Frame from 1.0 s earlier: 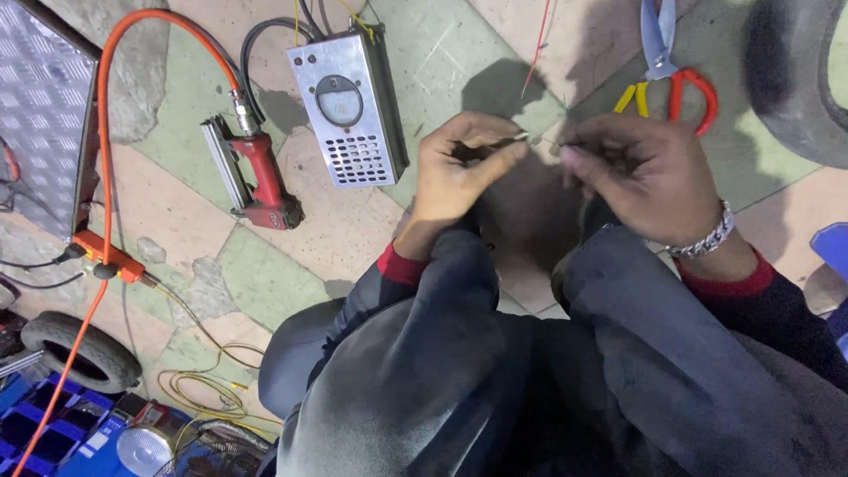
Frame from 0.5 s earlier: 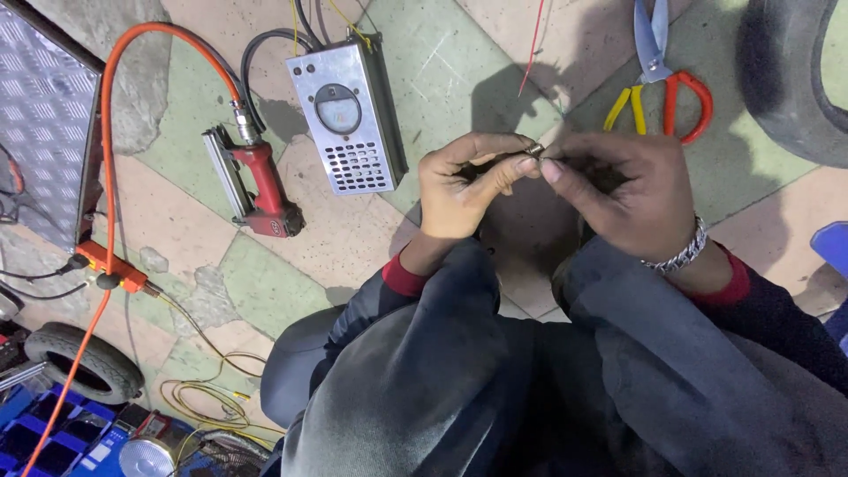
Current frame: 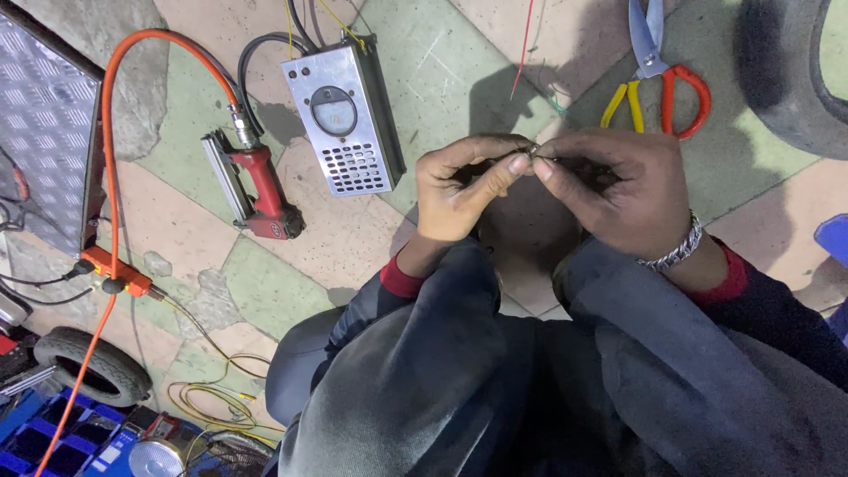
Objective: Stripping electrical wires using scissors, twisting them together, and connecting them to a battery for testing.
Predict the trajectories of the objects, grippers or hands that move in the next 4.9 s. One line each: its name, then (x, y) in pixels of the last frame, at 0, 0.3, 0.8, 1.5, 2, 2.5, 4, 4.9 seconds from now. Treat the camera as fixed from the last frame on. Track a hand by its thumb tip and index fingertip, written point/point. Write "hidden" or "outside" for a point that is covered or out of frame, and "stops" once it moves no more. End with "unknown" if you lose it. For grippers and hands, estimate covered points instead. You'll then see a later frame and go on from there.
thin green wire: (543, 154) (540, 158) (542, 165) (542, 165) (542, 157) (539, 154) (542, 153) (531, 166)
left hand: (521, 164)/(523, 153) (517, 157)/(521, 152) (515, 162)/(522, 155) (515, 166)/(519, 152) (518, 157)/(512, 142) (516, 151)/(508, 127) (514, 169)/(529, 167) (507, 162)/(526, 161)

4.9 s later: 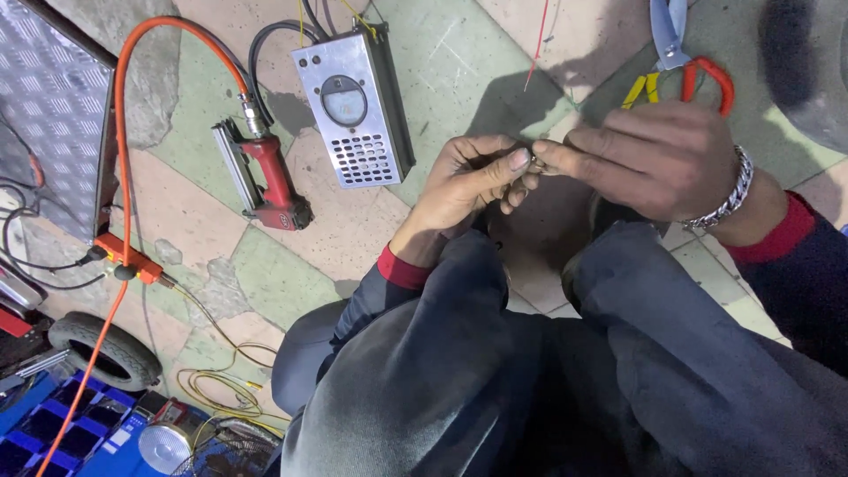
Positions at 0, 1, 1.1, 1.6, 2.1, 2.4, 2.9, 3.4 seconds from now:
black wire with stripped end: (522, 154) (531, 149) (532, 153) (544, 153) (540, 152) (528, 157) (532, 154) (541, 155)
thin green wire: (546, 164) (551, 156) (552, 160) (557, 149) (556, 150) (556, 153) (559, 152) (562, 158)
left hand: (521, 160)/(540, 159) (533, 160)/(547, 154) (535, 166)/(547, 155) (532, 180)/(545, 162) (537, 172)/(549, 153) (545, 172)/(545, 135) (543, 164)/(543, 133) (545, 167)/(549, 150)
right hand: (557, 154)/(541, 151) (561, 163)/(556, 151) (559, 167)/(559, 150) (559, 151)/(561, 154) (558, 148)/(555, 149) (560, 150)/(557, 147) (564, 142)/(562, 144) (566, 148)/(559, 153)

